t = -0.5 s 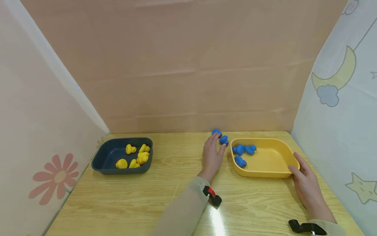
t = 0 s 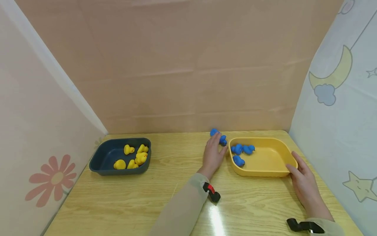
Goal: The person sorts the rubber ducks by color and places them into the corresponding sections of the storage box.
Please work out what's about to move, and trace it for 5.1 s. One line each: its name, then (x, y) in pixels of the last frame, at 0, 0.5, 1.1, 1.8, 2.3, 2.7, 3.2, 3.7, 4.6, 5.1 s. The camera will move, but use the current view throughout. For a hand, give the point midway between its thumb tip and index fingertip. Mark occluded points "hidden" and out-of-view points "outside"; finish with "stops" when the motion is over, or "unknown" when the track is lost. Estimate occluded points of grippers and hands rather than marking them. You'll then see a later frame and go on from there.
blue rubber duck: (223, 140) (224, 141) (226, 142) (226, 146) (225, 145) (222, 144) (223, 144) (228, 144) (239, 153) (248, 157)
left hand: (228, 140) (229, 142) (230, 145) (232, 147) (230, 147) (228, 145) (228, 144) (233, 147) (245, 154) (255, 156)

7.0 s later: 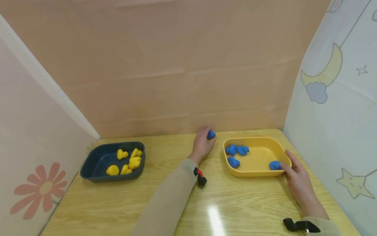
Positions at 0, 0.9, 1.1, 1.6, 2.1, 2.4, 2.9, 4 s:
blue rubber duck: (211, 135) (208, 136) (207, 137) (205, 139) (213, 141) (220, 145) (233, 152) (254, 156)
left hand: (216, 133) (212, 136) (212, 137) (211, 140) (220, 142) (228, 146) (241, 152) (219, 150)

